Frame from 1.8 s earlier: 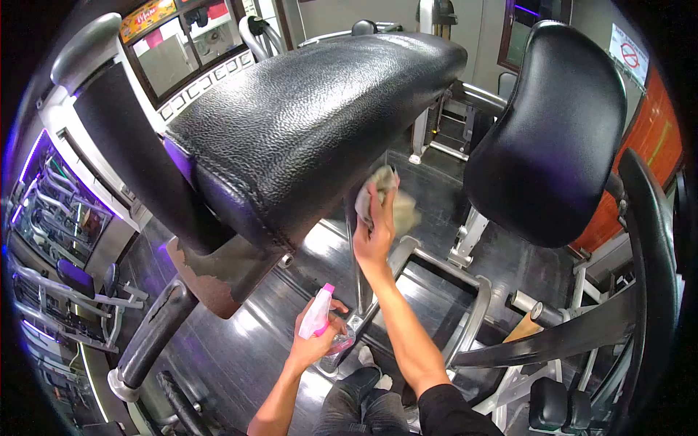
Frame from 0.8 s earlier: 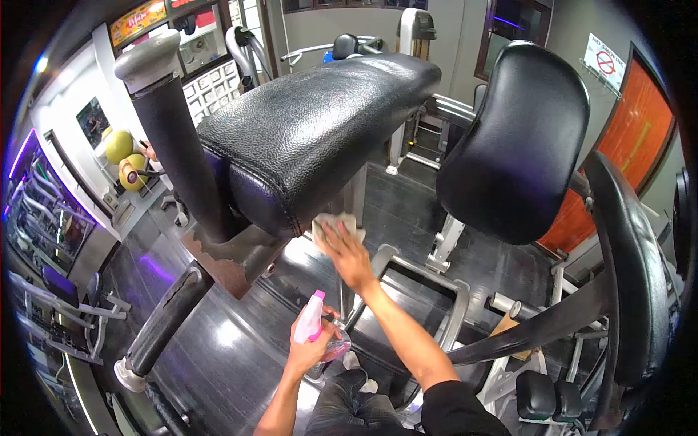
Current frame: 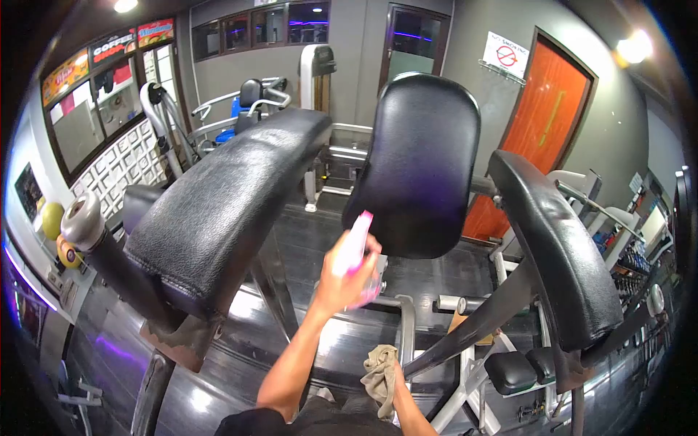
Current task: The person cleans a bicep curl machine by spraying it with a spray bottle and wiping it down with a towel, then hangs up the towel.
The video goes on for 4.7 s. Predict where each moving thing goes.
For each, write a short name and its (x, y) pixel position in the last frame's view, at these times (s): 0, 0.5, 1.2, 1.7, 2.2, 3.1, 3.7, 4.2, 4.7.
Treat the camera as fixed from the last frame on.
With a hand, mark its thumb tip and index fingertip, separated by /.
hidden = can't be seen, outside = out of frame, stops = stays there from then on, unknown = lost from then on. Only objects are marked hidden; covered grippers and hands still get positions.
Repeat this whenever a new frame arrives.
pink spray bottle: (357, 265) (396, 168) (355, 265) (346, 281) (343, 282) (341, 289) (341, 293) (352, 292) (346, 296)
beige towel: (381, 377) (407, 334) (407, 219) (432, 142) (396, 204) (390, 147) (433, 128) (452, 219) (461, 178)
left hand: (374, 255)/(375, 242) (418, 145)/(416, 144) (365, 255)/(363, 225) (356, 276)/(360, 260) (354, 281)/(358, 261) (353, 288)/(355, 271) (355, 293)/(358, 276) (362, 294)/(369, 263) (357, 296)/(363, 273)
right hand: (391, 351)/(378, 355) (426, 318)/(409, 318) (402, 232)/(398, 219) (428, 124)/(435, 95) (393, 220)/(380, 204) (376, 120)/(369, 104) (460, 85)/(466, 85) (465, 203)/(475, 192) (460, 179)/(478, 158)

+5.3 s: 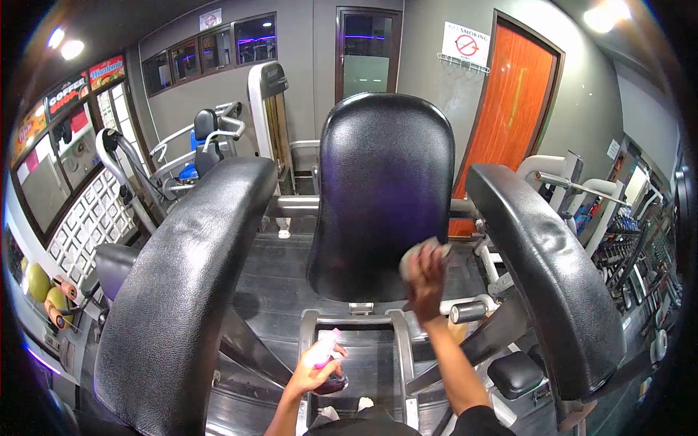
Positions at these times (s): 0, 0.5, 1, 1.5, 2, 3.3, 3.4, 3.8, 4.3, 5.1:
pink spray bottle: (325, 363) (327, 371) (314, 377) (306, 368) hidden (302, 377) (299, 380) (312, 381) (317, 375) (331, 367)
beige towel: (419, 262) (382, 191) (348, 293) (317, 229) (306, 250) (314, 281) (323, 294) (327, 237) (364, 272) (366, 266)
left hand: (337, 363)/(338, 332) (338, 368)/(341, 348) (328, 378)/(328, 365) (318, 366)/(315, 352) unknown
right hand: (413, 275)/(412, 254) (398, 121)/(389, 85) (343, 289)/(321, 284) (318, 212)/(300, 199) (315, 278)/(296, 265) (326, 305)/(314, 299) (334, 314)/(322, 309) (346, 263)/(335, 252) (381, 278)/(370, 267) (369, 255)/(354, 244)

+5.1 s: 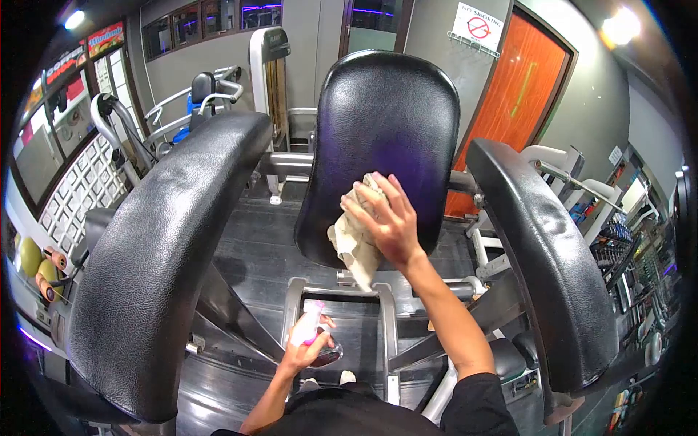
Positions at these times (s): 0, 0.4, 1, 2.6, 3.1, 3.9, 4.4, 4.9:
pink spray bottle: (315, 336) (311, 335) (310, 335) (318, 334) (328, 318) (317, 310) (319, 324) (319, 342)
beige towel: (358, 229) (356, 232) (386, 228) (405, 273) (432, 237) (312, 51) (383, 217) (367, 211)
left hand: (326, 333)/(325, 312) (321, 333)/(318, 304) (320, 335)/(316, 305) (329, 334)/(326, 302) (338, 318)/(339, 304) (331, 309)/(331, 294) (334, 324)/(333, 305) (332, 340)/(329, 324)
right hand: (362, 217)/(347, 204) (349, 247)/(336, 233) (386, 236)/(374, 224) (405, 269)/(414, 264) (421, 234)/(429, 220) (328, 64)/(306, 52) (381, 221)/(374, 207) (373, 210)/(352, 199)

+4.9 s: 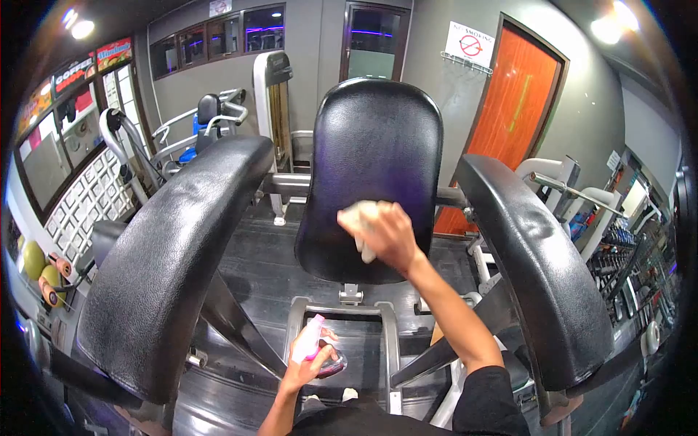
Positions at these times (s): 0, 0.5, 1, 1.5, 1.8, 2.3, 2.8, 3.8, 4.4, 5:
pink spray bottle: (316, 349) (319, 361) (314, 424) outside outside outside outside outside outside outside
beige towel: (360, 226) (345, 183) (374, 304) (452, 414) outside outside hidden (555, 431) (567, 426) outside
left hand: (329, 348)/(326, 332) (330, 359)/(328, 343) (326, 418)/(326, 407) outside outside outside outside outside outside outside
right hand: (366, 225)/(346, 215) (349, 195)/(333, 178) (370, 303)/(363, 290) (463, 408)/(477, 386) outside/(500, 423) unknown

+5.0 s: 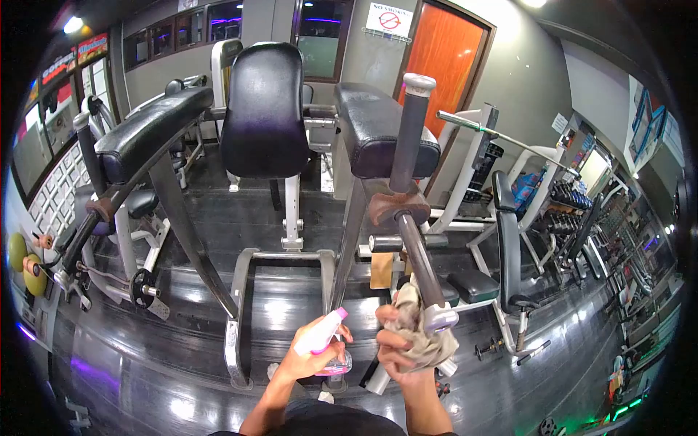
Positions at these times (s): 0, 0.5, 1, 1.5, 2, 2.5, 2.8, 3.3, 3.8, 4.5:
pink spray bottle: (327, 343) (312, 351) (303, 351) (298, 351) (300, 356) (312, 349) (306, 347) (300, 340) (305, 341) (316, 337)
beige towel: (419, 330) (395, 252) (422, 198) (421, 222) (451, 232) (366, 272) (343, 241) (360, 233) (391, 270) (370, 265)
left hand: (339, 347)/(346, 324) (324, 353)/(330, 330) (314, 354)/(319, 321) (309, 351)/(312, 328) (309, 357)/(314, 336) (323, 350)/(326, 336) (319, 346)/(318, 334) (309, 341)/(312, 327) (316, 342)/(318, 326) (327, 337)/(330, 324)
right hand: (431, 306)/(398, 291) (413, 247)/(396, 230) (432, 198)/(435, 176) (419, 245)/(422, 221) (437, 239)/(456, 224) (373, 267)/(386, 240) (355, 249)/(364, 228) (361, 239)/(384, 211) (409, 262)/(419, 253) (376, 267)/(388, 240)

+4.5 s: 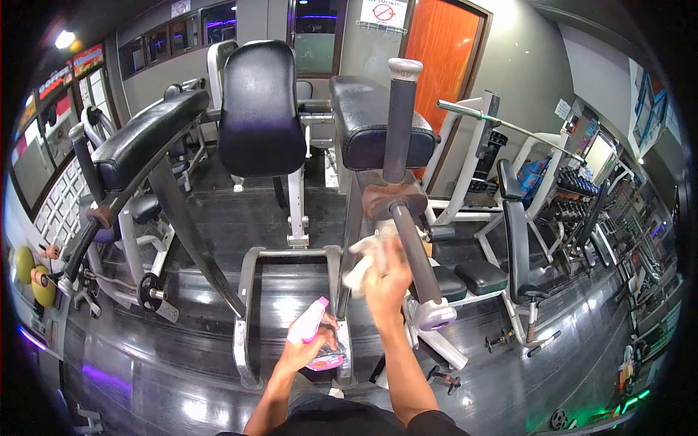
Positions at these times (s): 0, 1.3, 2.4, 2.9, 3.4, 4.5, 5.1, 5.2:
pink spray bottle: (316, 335) (300, 337) (287, 221) (291, 198) (299, 173) (299, 153) (285, 163) (283, 164)
beige towel: (369, 259) (471, 184) (406, 75) (391, 186) (394, 109) (352, 120) (340, 105) (341, 111)
left hand: (328, 335)/(330, 321) (310, 338)/(313, 323) (301, 226)/(310, 209) (305, 198)/(319, 174) (311, 174)/(321, 160) (307, 159)/(312, 150) (291, 169)/(296, 160) (289, 170)/(294, 161)
right hand: (375, 261)/(386, 233) (471, 192)/(489, 164) (421, 115)/(388, 89) (410, 214)/(377, 187) (394, 142)/(373, 122) (328, 133)/(334, 123) (328, 120)/(336, 115) (329, 131)/(339, 124)

